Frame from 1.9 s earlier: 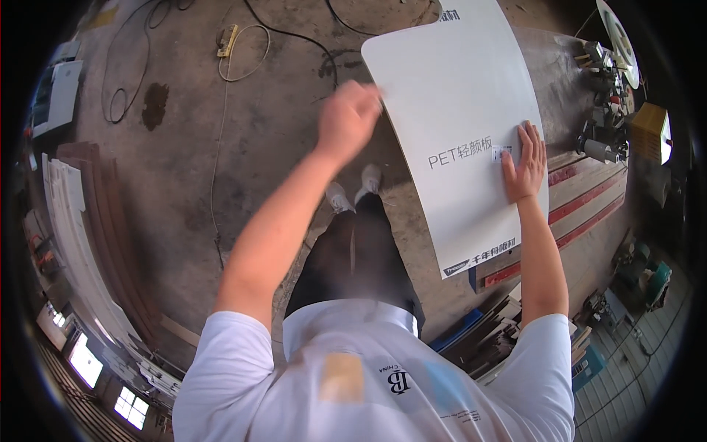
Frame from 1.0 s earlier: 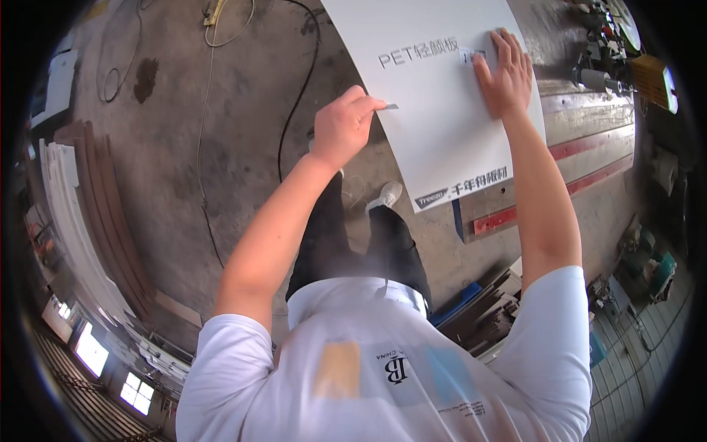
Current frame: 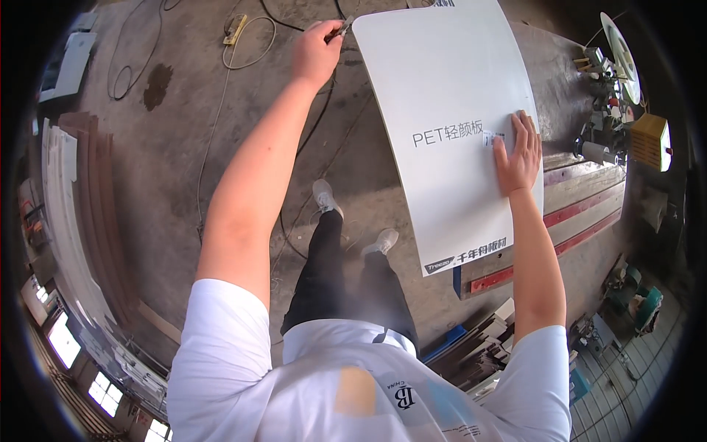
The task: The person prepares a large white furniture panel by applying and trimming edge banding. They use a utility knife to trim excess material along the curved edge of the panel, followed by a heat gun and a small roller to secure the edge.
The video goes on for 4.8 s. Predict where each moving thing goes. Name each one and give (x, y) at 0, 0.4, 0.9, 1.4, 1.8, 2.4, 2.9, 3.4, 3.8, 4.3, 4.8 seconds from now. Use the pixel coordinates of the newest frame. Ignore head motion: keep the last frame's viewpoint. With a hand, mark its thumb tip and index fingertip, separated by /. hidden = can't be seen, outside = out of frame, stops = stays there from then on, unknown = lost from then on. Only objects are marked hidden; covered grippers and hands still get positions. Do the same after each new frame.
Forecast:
black utility knife: (333, 34) (364, 79) (364, 181) (364, 256) (409, 256) (327, 35) (293, 154) (312, 44) (330, 90) (317, 68) (367, 200)
left hand: (344, 36)/(343, 27) (370, 81)/(378, 76) (415, 287)/(425, 283) (383, 256)/(381, 260) (422, 257)/(412, 255) (347, 20)/(343, 31) (310, 154)/(298, 152) (351, 34)/(359, 29) (363, 86)/(375, 84) (358, 55)/(368, 52) (398, 196)/(408, 190)

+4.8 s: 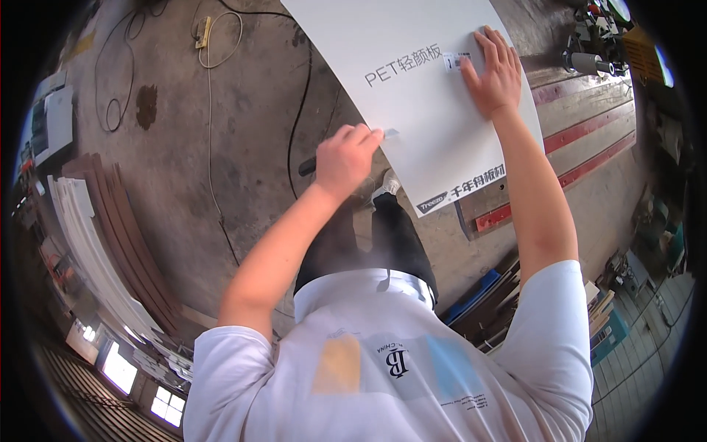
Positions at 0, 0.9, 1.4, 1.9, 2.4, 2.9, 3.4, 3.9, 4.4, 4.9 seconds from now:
black utility knife: (340, 154) (326, 243) (259, 225) (200, 187) (159, 121) (146, 43) outside outside outside outside
left hand: (371, 142)/(379, 134) (345, 234)/(343, 235) (275, 208)/(275, 210) (212, 164)/(213, 164) (175, 113)/(178, 115) (163, 28)/(162, 31) outside/(184, 0) (207, 1)/(207, 2) (205, 2)/(205, 4) (202, 6)/(203, 9)
right hand: (466, 57)/(479, 31) (467, 81)/(480, 67) (420, 197)/(427, 210) (402, 218)/(409, 225) (364, 6)/outside (308, 18)/outside outside outside outside outside

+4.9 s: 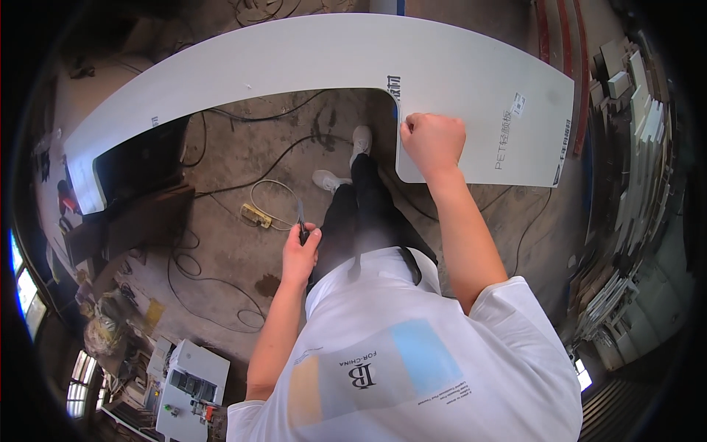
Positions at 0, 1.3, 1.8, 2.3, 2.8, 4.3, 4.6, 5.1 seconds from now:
black utility knife: (304, 234) (282, 69) (277, 52) stops
left hand: (318, 230)/(315, 228) (289, 81)/(293, 59) (341, 101)/(353, 82) (372, 95)/(379, 89) (378, 98)/(394, 90) stops
right hand: (410, 124)/(416, 132) (400, 126)/(410, 134) (402, 119)/(410, 126) (401, 109)/(408, 111) (402, 105)/(405, 106) (348, 157)/(349, 158) (368, 139)/(376, 143) (405, 125)/(409, 130)

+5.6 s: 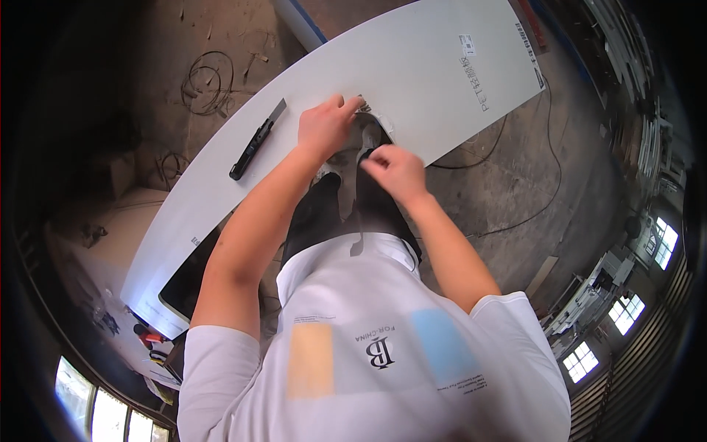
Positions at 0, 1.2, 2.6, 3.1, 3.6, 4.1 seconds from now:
left hand: (352, 116)/(360, 104) (352, 117)/(358, 104) (329, 109)/(337, 93) (326, 110)/(333, 93) (346, 113)/(351, 97) (347, 116)/(351, 102)
right hand: (367, 164)/(373, 161) (399, 131)/(400, 132) (373, 126)/(372, 125) (364, 180)/(362, 176) (403, 148)/(408, 148) (388, 143)/(392, 142)

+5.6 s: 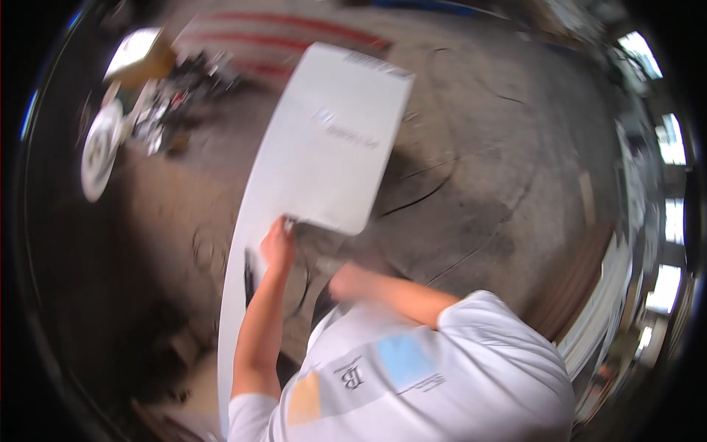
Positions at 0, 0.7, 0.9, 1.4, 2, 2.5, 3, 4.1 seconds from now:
large white furniture panel with cutout: (276, 193) (276, 193) (276, 193) (276, 193) (276, 193) (276, 193) (276, 193) (251, 307)
black utility knife: (249, 280) (249, 280) (249, 280) (231, 292) (309, 391) (358, 378) (306, 427) hidden
left hand: (292, 229)/(284, 217) (347, 245)/(351, 219) (316, 246)/(307, 220) (248, 285)/(235, 283) (296, 394)/(299, 395) (352, 371)/(356, 369) (308, 416)/(309, 418) (250, 381)/(257, 372)
right hand: (339, 292)/(343, 291) (395, 252)/(394, 247) (399, 242)/(400, 241) (396, 234)/(397, 230) (319, 239)/(320, 238) (284, 266)/(282, 260) (275, 300)/(238, 301) (283, 284)/(259, 280)

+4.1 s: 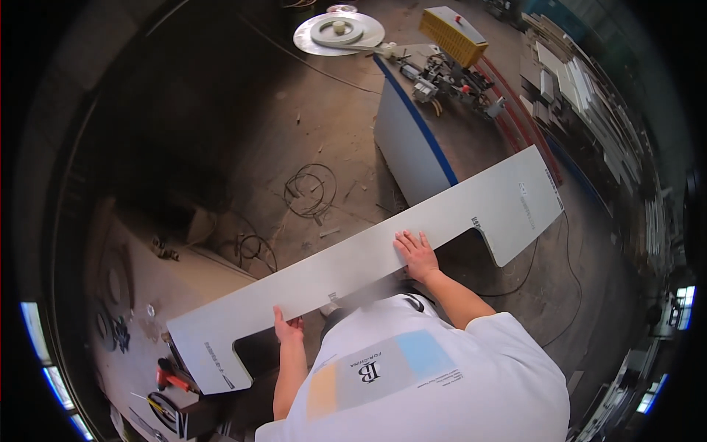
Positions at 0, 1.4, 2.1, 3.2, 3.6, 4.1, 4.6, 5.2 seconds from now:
large white furniture panel with cutout: (376, 252) (390, 257) (342, 314) (429, 270) (397, 265) (404, 236) (399, 229) (339, 231)
left hand: (273, 304)/(285, 305) (281, 302)/(292, 282) (278, 390)/(285, 351) (427, 316)/(397, 330) (333, 256)/(308, 268) (305, 229)/(290, 240) (306, 246)/(305, 246) (358, 340)/(354, 335)
right hand: (407, 260)/(397, 241) (432, 248)/(434, 240) (471, 353)/(480, 338) (589, 252)/(572, 235) (495, 245)/(478, 240) (446, 224)/(435, 227) (436, 214)/(427, 220) (447, 210)/(440, 217)

